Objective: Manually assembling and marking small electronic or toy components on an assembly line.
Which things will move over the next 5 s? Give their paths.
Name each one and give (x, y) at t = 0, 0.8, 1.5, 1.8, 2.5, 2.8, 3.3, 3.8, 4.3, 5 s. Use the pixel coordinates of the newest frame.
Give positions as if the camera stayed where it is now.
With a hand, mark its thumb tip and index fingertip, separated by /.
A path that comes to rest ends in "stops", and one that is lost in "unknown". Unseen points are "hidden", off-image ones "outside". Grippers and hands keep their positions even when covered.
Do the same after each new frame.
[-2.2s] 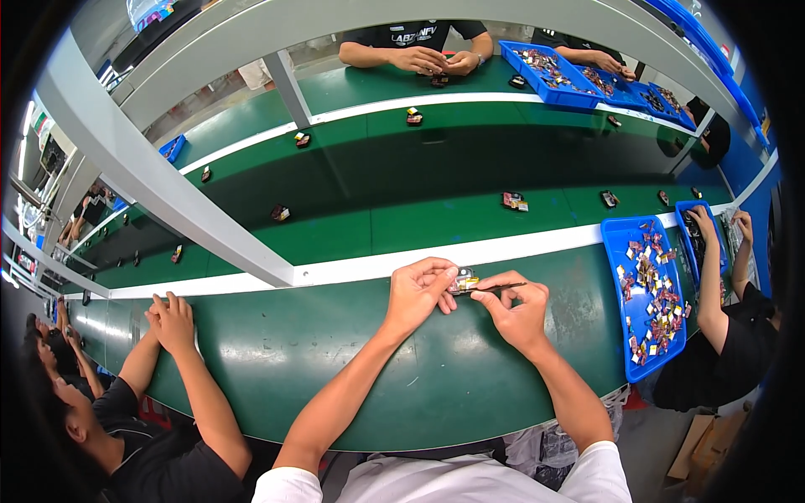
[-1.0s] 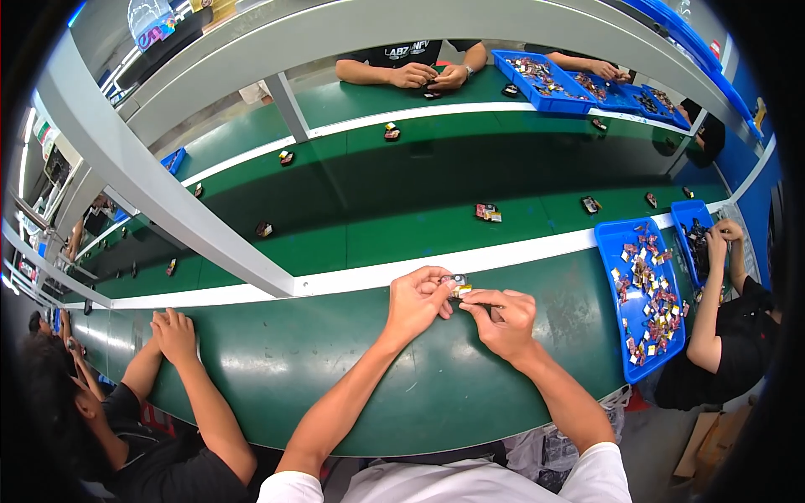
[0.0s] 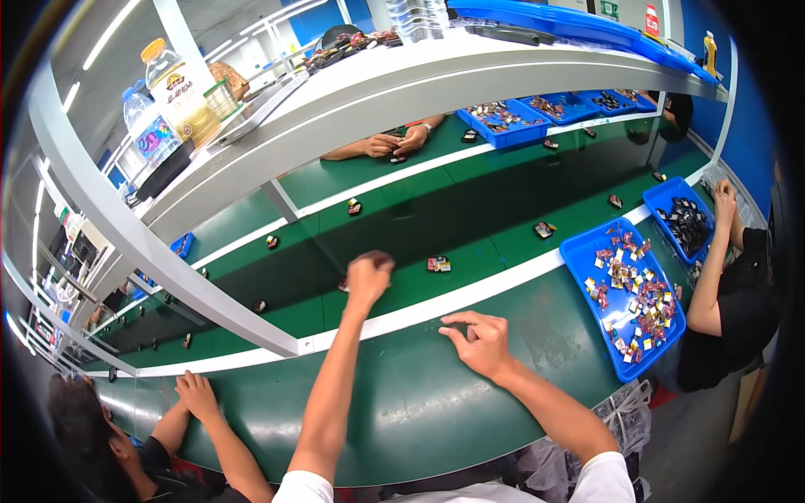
black tweezers: (458, 326) (460, 322) (467, 319) (465, 320) (473, 314) (473, 313) (473, 313) (471, 319) (469, 322) (466, 326)
small black electronic module: (438, 264) (418, 290) (415, 324) (417, 322) (419, 321) stops
left hand: (388, 261)/(387, 256) (418, 287)/(417, 287) (427, 322)/(428, 317) stops

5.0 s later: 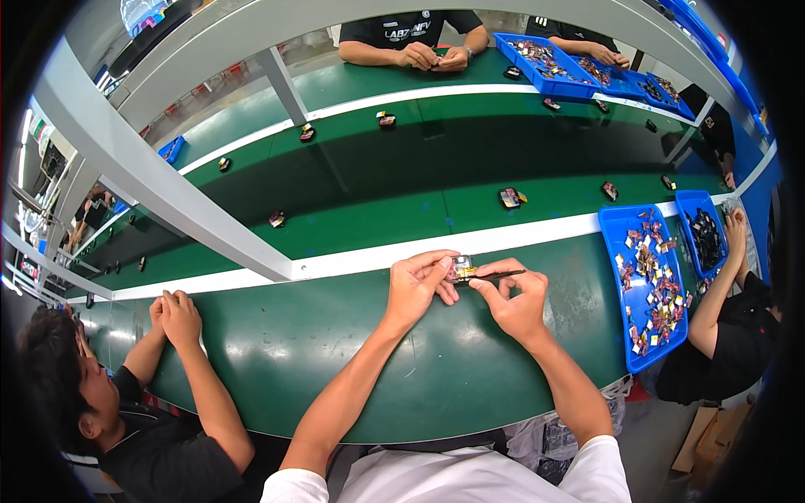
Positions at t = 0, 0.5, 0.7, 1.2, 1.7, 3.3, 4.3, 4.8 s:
black tweezers: (496, 275) (492, 280) (490, 283) (484, 284) (487, 266) (505, 261) stops
small black electronic module: (460, 268) (464, 269) (463, 268) (465, 273) (353, 193) (285, 210) stops
small black electronic module: (511, 197) (511, 197) (511, 197) (511, 197) (511, 197) (456, 257) (461, 259) (463, 257)
left hand: (449, 259)/(458, 256) (458, 270)/(461, 253) (457, 268)/(459, 254) (452, 264)/(456, 254) (340, 191)/(331, 189) (450, 249)/(451, 247) (460, 252)/(460, 247) (462, 253)/(462, 246)
right hand: (477, 281)/(484, 277) (475, 281)/(480, 277) (475, 282)/(478, 278) (471, 282)/(472, 279) (476, 264)/(483, 258) (486, 264)/(495, 255) stops

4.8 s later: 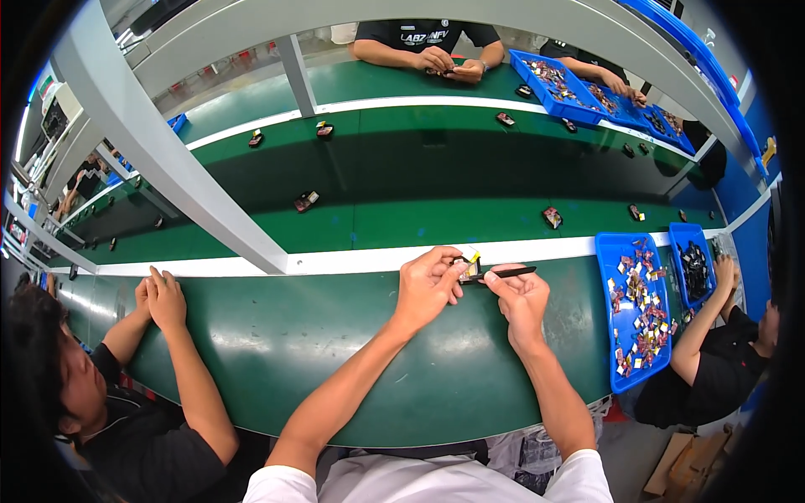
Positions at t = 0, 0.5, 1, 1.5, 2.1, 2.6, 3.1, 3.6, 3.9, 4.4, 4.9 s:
black tweezers: (506, 273) (510, 275) (506, 281) (508, 279) (502, 285) (500, 287) (500, 286) (497, 292) (496, 292) (499, 282) (500, 273)
small black electronic module: (469, 268) (469, 270) (467, 272) (467, 270) (466, 270) (465, 270) (465, 271) (465, 270) (463, 268) (451, 255) (351, 170)
left hand: (462, 264)/(462, 257) (459, 263)/(462, 260) (459, 265)/(463, 262) (457, 265)/(462, 262) (457, 264)/(461, 261) (457, 265)/(462, 260) (457, 265)/(462, 261) (464, 274)/(463, 261) (463, 273)/(461, 262) (447, 255)/(446, 248) (367, 178)/(362, 172)
right hand: (490, 278)/(494, 270) (489, 278)/(495, 269) (484, 281)/(490, 277) (485, 280)/(491, 276) (481, 286)/(488, 286) (481, 288)/(495, 303) (482, 287)/(491, 297) (479, 288)/(486, 289) (477, 288)/(484, 287) (480, 280)/(488, 277) (486, 273)/(492, 269)

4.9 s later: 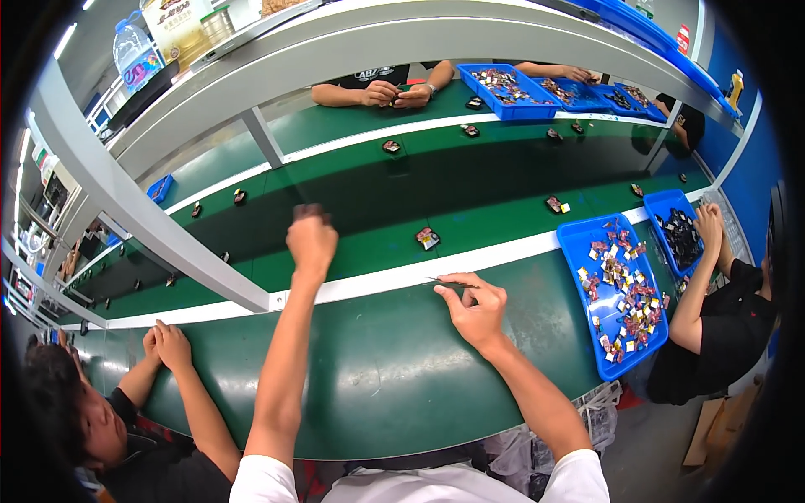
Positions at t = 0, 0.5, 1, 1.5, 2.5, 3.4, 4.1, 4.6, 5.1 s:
small black electronic module: (308, 213) (299, 239) stops
small black electronic module: (428, 238) (417, 243) (397, 273) (398, 286) (404, 289) stops
left hand: (327, 217)/(322, 213) (417, 233)/(411, 233) (401, 265)/(401, 263) (409, 284)/(410, 281) (412, 287)/(415, 286) stops

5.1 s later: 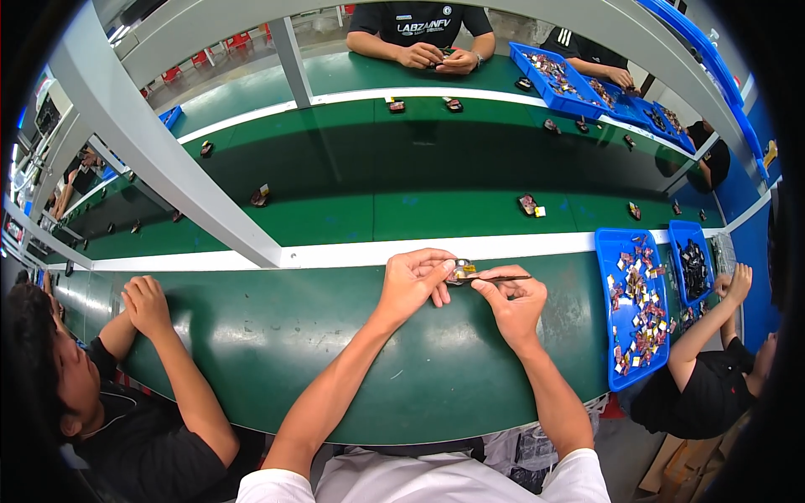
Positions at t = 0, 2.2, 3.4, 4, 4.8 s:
black tweezers: (501, 279) (491, 282) (495, 282) (490, 286) (482, 291)

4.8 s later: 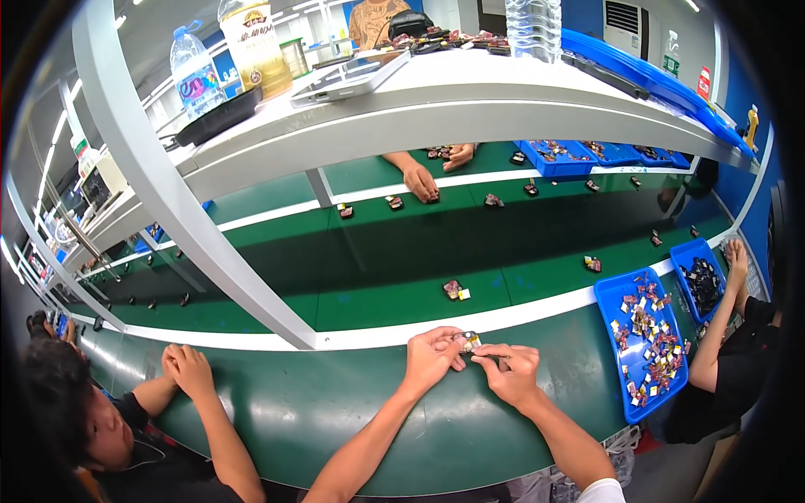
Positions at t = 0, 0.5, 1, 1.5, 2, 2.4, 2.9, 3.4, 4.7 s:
black tweezers: (491, 356) (483, 353) (488, 345) (497, 335) (498, 340) (497, 342) (488, 346) (489, 348) (495, 347)
small black electronic module: (469, 341) (469, 345) (378, 287) (362, 294) stops
left hand: (462, 339)/(463, 334) (455, 337)/(456, 333) (370, 282)/(365, 280) (473, 350)/(475, 340) (473, 351)/(474, 343) (473, 351)/(474, 341) (476, 351)/(477, 340) stops
right hand: (478, 354)/(482, 353) (473, 354)/(478, 351) (476, 348)/(483, 343) (483, 343)/(489, 339) (482, 347)/(490, 343) (482, 348)/(490, 342) (484, 349)/(491, 346) stops

